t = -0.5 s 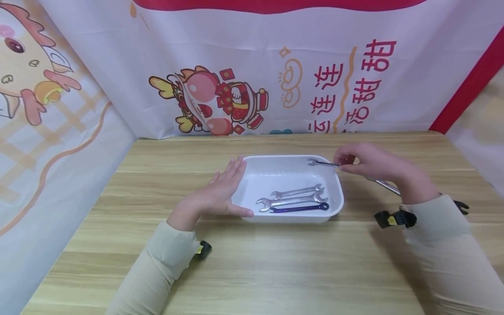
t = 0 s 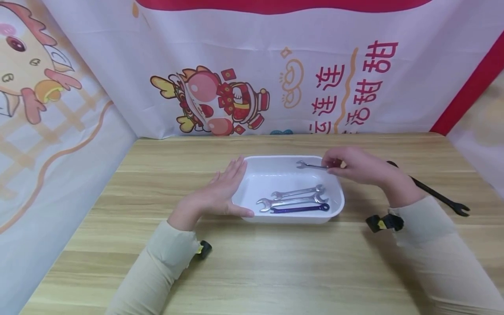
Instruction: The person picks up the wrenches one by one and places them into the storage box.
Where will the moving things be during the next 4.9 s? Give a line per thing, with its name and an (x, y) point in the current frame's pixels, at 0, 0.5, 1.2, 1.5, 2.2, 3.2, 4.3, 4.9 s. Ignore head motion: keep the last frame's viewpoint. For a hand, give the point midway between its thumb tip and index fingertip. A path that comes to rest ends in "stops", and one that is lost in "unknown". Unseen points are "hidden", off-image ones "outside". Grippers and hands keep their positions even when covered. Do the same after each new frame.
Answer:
small silver wrench: (324, 167) (311, 171) (298, 181) (294, 183) (290, 186) stops
right hand: (320, 171) (308, 173) (296, 185) (292, 187) (287, 189) (285, 191) (286, 191) (291, 188)

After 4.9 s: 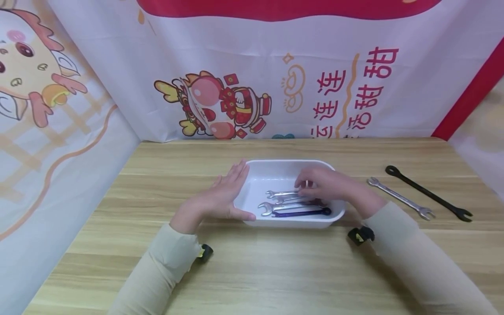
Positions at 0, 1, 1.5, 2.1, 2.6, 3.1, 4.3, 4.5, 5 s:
right hand: (293, 191) (304, 189) (309, 188) (320, 180) (337, 170) (351, 165) (378, 172) (379, 174) (383, 179)

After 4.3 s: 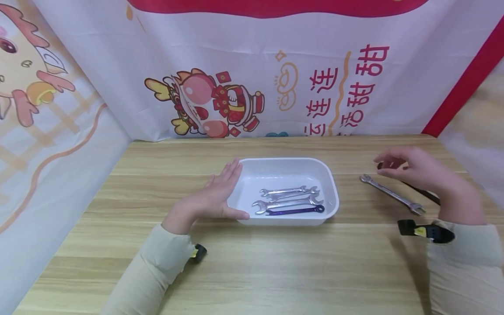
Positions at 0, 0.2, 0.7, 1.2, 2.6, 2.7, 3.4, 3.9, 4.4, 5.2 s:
right hand: (370, 169) (371, 171) (375, 176) (374, 184) (377, 191) (377, 193) (377, 194) (375, 191) (375, 191) (381, 185)

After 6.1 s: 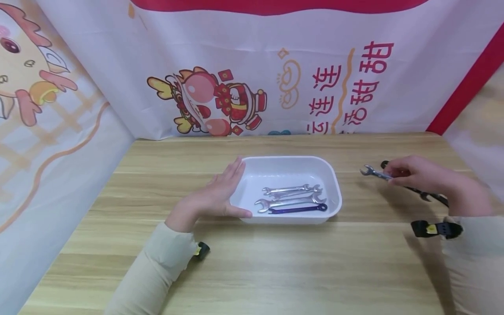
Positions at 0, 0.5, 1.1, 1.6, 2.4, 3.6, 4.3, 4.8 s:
larger silver wrench: (397, 182) (391, 181) (380, 175) (370, 171) (346, 164) (306, 169) (296, 178) (293, 180)
right hand: (380, 181) (373, 179) (364, 176) (354, 172) (331, 167) (292, 172) (282, 180) (281, 183)

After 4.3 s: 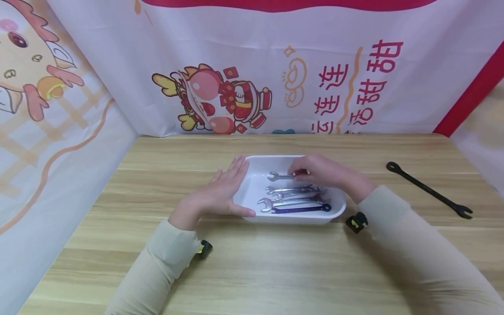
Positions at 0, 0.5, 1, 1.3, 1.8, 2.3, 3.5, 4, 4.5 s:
right hand: (286, 180) (285, 183) (285, 183) (286, 183) (286, 183) (287, 183) (303, 178) (314, 173) (322, 168)

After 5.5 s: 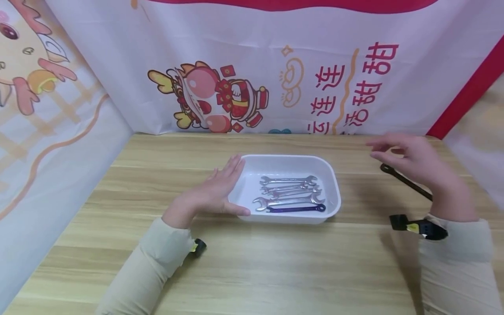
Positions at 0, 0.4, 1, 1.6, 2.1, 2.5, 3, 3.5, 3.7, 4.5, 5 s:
right hand: (363, 152) (377, 153) (388, 159) (395, 167) (399, 177) (398, 180) (395, 183) (398, 186) (398, 187) (394, 183) (389, 180)

